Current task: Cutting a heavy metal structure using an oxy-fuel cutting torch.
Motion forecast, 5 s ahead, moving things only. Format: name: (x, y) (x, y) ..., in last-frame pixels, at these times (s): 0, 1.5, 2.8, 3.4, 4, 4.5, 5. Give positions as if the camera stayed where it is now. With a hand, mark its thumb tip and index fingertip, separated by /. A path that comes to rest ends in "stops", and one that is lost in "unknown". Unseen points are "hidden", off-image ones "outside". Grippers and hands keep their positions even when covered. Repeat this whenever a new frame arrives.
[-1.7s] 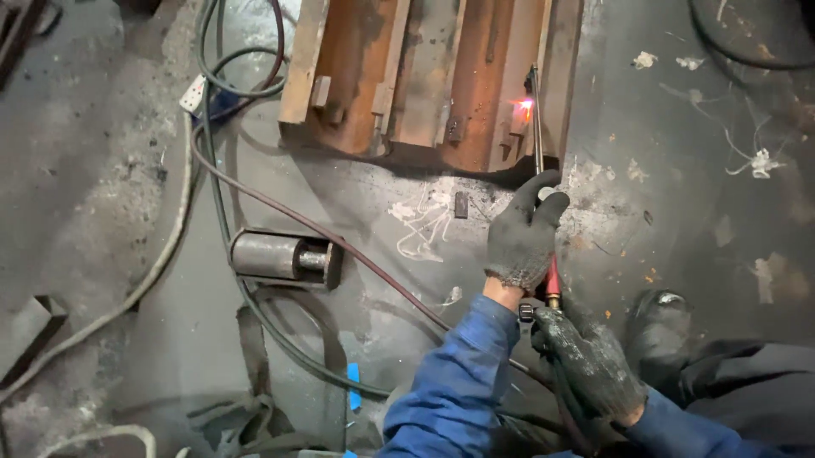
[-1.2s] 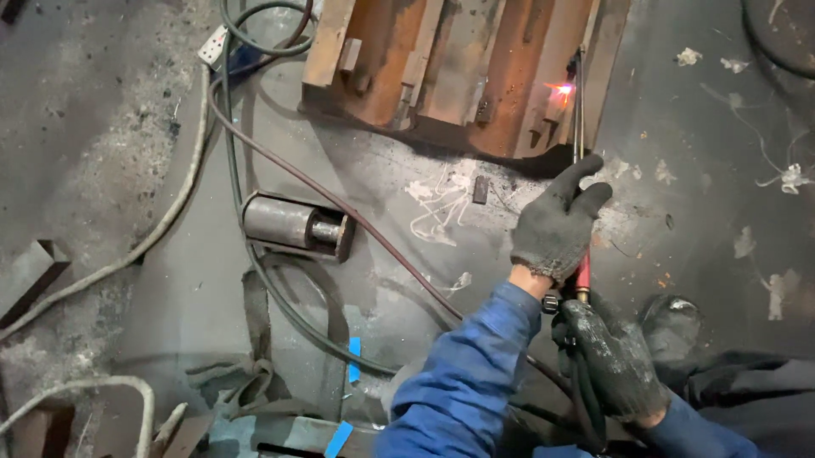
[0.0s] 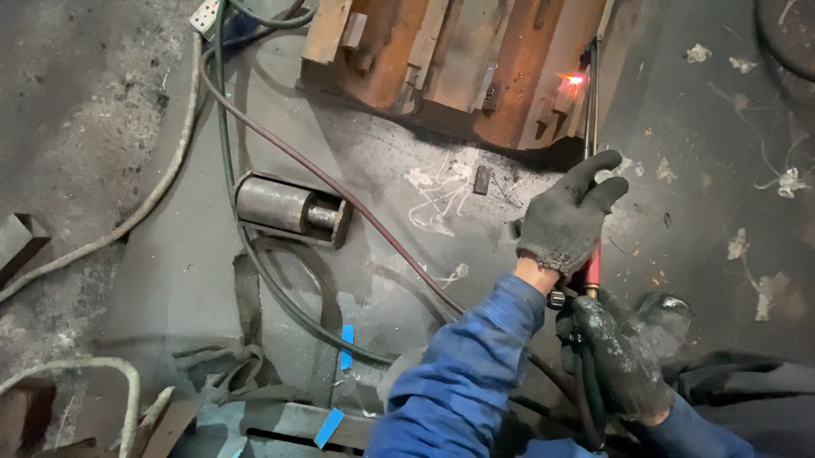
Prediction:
left hand: (624, 184)/(615, 158) (579, 208)/(594, 202) (576, 302)/(576, 290) (582, 219)/(584, 208) (587, 217)/(595, 204) stops
right hand: (589, 319)/(572, 310) (591, 307)/(574, 289) (591, 309)/(574, 286) (593, 313)/(577, 307) (598, 312)/(579, 297) stops

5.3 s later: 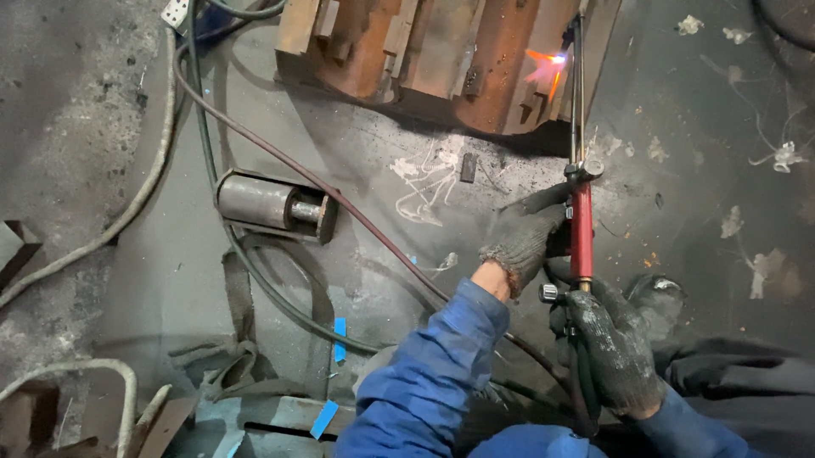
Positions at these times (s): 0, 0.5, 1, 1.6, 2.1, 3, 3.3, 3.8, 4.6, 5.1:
red-handled oxy-fuel cutting torch: (582, 196) (582, 196) (593, 195) (605, 199) (611, 203) (628, 211) (627, 212) (624, 211) (632, 207) (647, 201)
left hand: (562, 210)/(574, 191) (564, 214)/(584, 192) (578, 202)/(590, 185) (582, 209)/(605, 187) (599, 204)/(618, 199) (615, 212)/(630, 203) (613, 213)/(629, 206) (610, 210)/(627, 202) (611, 225)/(613, 224) (660, 307)/(644, 287)
right hand: (579, 301)/(563, 283) (578, 302)/(561, 273) (591, 316)/(577, 279) (604, 325)/(587, 301) (611, 347)/(595, 336) (629, 340)/(606, 326) (632, 343)/(606, 332) (632, 345)/(608, 340) (642, 329)/(615, 304) (641, 313)/(618, 320)

